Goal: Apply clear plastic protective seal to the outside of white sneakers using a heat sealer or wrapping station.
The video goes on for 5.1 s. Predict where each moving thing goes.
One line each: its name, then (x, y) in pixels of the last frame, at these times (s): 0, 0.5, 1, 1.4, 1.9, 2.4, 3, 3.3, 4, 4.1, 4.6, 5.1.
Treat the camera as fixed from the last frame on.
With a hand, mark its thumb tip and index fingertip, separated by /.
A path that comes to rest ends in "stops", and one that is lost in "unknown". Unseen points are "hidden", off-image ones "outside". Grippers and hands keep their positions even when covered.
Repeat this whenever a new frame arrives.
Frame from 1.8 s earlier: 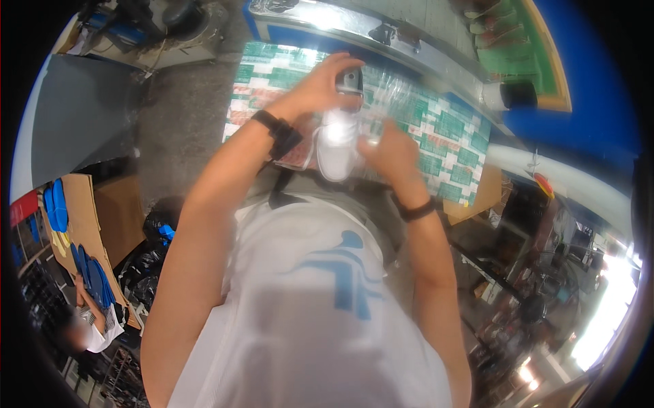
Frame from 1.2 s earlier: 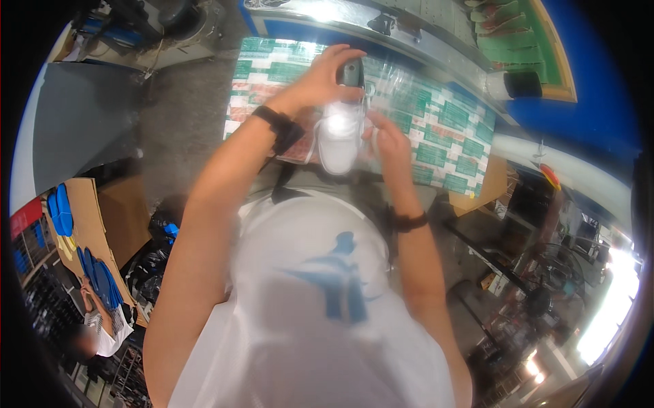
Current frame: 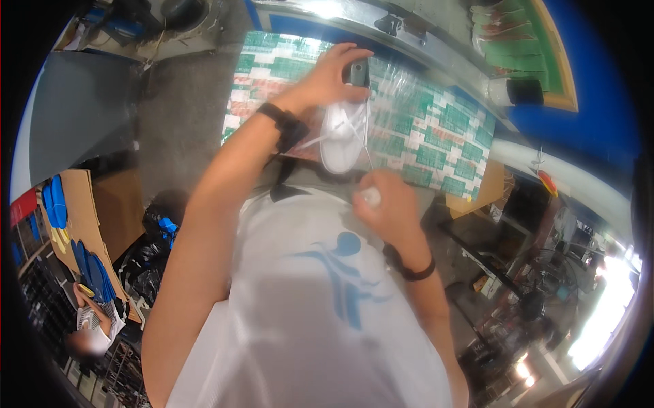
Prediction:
white sneaker on green last: (345, 122) (344, 116) (344, 121) (346, 117) (345, 115) (340, 117) (340, 116) (340, 115) (336, 115) (336, 115) (336, 114) outside
small white-handled hook tool: (371, 196) (346, 152) (365, 177) (339, 165) (329, 169) (367, 154) (343, 174) (347, 169) (352, 166) (350, 167) (385, 138) (390, 131)
right hand: (351, 191)/(368, 180) (327, 152)/(344, 142) (348, 178)/(359, 171) (325, 167)/(341, 158) (316, 166)/(333, 158) (351, 151)/(358, 150) (327, 174)/(351, 168) (331, 169)/(350, 165) (336, 168)/(352, 162) (333, 168)/(351, 162) (370, 134)/(387, 132) (385, 127)/(400, 125)

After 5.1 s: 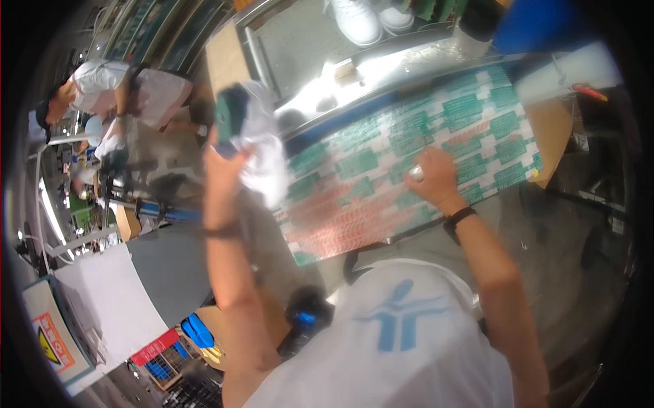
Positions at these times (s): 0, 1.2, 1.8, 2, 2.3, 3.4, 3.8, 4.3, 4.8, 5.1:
white sneaker on green last: (255, 141) (229, 82) (229, 82) (229, 82) (229, 82) hidden hidden hidden hidden hidden
white sneaker on green last: (356, 18) (307, 30) (353, 203) (353, 203) (353, 203) (353, 203) (353, 203) (352, 209) (358, 201) (359, 194)
small white-handled hook tool: (416, 173) (414, 178) (419, 168) (405, 161) (424, 170) (428, 173) (367, 230) (369, 217) (387, 226) (382, 237)
left hand: (255, 144)/(237, 120) (297, 36)/(312, 36) (343, 212)/(334, 195) unknown
right hand: (410, 173)/(419, 162) (408, 179)/(417, 167) (411, 170)/(419, 161) (401, 162)/(409, 153) (416, 174)/(424, 162) (415, 177)/(421, 165) (361, 237)/(348, 194) (354, 229)/(353, 192) (371, 234)/(369, 193) (372, 242)/(371, 202)

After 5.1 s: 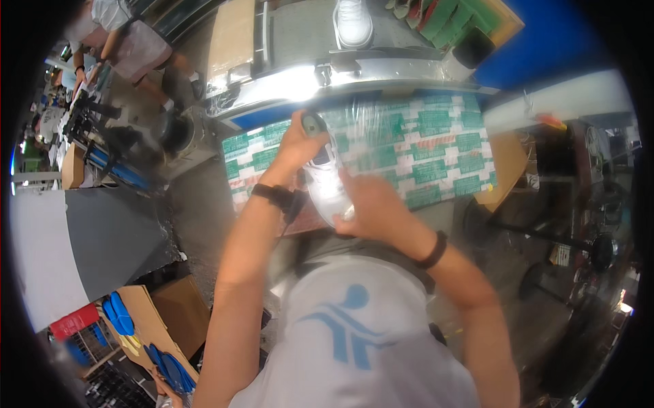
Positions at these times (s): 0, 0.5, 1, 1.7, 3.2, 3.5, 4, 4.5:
small white-handled hook tool: (347, 212) (379, 194) (352, 189) (328, 217) (351, 231) (344, 210) (342, 231) (352, 208)
left hand: (328, 136)/(305, 113) (322, 134)/(304, 111) (322, 133)/(304, 109) (325, 133)/(310, 113) (319, 133)/(300, 110) (321, 133)/(300, 110) (316, 135)/(299, 110) (313, 136)/(298, 110)
right hand: (336, 216)/(342, 175) (367, 198)/(387, 182) (339, 194)/(345, 169) (318, 223)/(323, 182) (331, 239)/(339, 201) (333, 214)/(344, 176) (330, 236)/(346, 198) (336, 211)/(352, 172)

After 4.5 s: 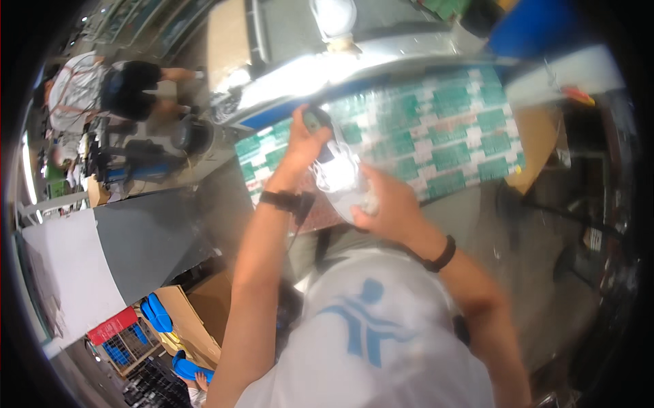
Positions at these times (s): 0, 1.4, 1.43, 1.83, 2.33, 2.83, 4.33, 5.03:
white sneaker on green last: (336, 168) (226, 52) stops
white sneaker on green last: (334, 15) (334, 15) (334, 15) (333, 3) (328, 112) (342, 172) (343, 180) (345, 181)
small white-handled hook tool: (369, 205) (386, 157) (388, 159) (390, 160) (388, 149) (394, 181) (366, 206) (414, 224)
left hand: (325, 131)/(308, 105) (296, 18)/(277, 3) (320, 16)/(297, 5) outside (332, 112)/(302, 104) (324, 180)/(317, 177) (342, 151)/(336, 111) (342, 150)/(335, 111)
right hand: (352, 209)/(366, 167) (376, 163)/(385, 151) (377, 164)/(386, 152) (379, 161)/(387, 146) (378, 153)/(387, 140) (382, 190)/(389, 155) (356, 213)/(359, 166) (401, 226)/(413, 190)

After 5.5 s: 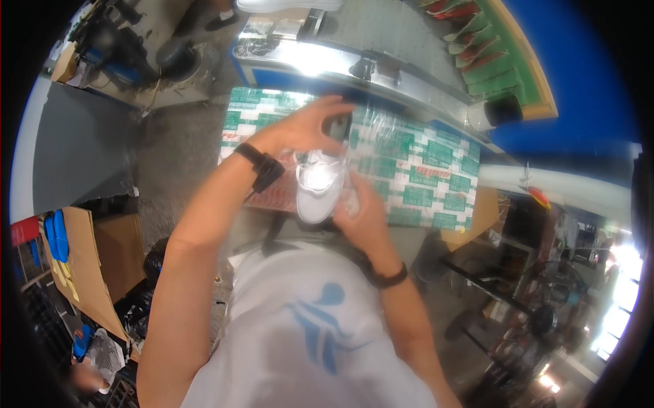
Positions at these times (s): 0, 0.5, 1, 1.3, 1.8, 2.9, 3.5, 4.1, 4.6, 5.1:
white sneaker on green last: (322, 173) (315, 171) (319, 174) (319, 170) (319, 172) (287, 153) (301, 8) outside stops
small white-handled hook tool: (350, 205) (323, 209) (344, 230) (311, 207) (338, 216) (374, 180) (366, 182) (359, 169) (367, 166) (363, 164)
left hand: (338, 150)/(351, 108) (338, 149)/(349, 109) (337, 149)/(352, 108) (340, 150)/(353, 110) (338, 150)/(350, 108) (282, 143)/(270, 135) (299, 0)/outside (458, 320)/(472, 288) outside outside
right hand: (336, 205)/(353, 173) (308, 210)/(328, 167) (326, 240)/(334, 198) (298, 207)/(316, 168) (323, 217)/(339, 177) (367, 176)/(392, 157) (357, 180)/(371, 176) (347, 169)/(363, 166) (358, 165)/(373, 160) (355, 165)/(372, 158)

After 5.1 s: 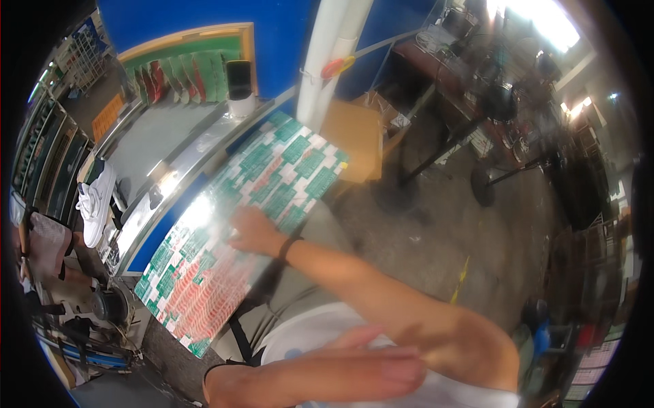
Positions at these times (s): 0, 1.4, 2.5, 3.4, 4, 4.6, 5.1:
small white-handled hook tool: (233, 234) (224, 227) (260, 211) (256, 196) (257, 191) stops
left hand: outside (174, 312)/(159, 309) (189, 325)/(168, 321) (204, 298)/(193, 297) (275, 276)/(274, 279) stops
right hand: (229, 241)/(232, 223) (220, 238)/(221, 208) (263, 222)/(255, 193) (256, 203)/(252, 173) (265, 274)/(267, 269) (277, 260)/(281, 261) (279, 258)/(280, 257)

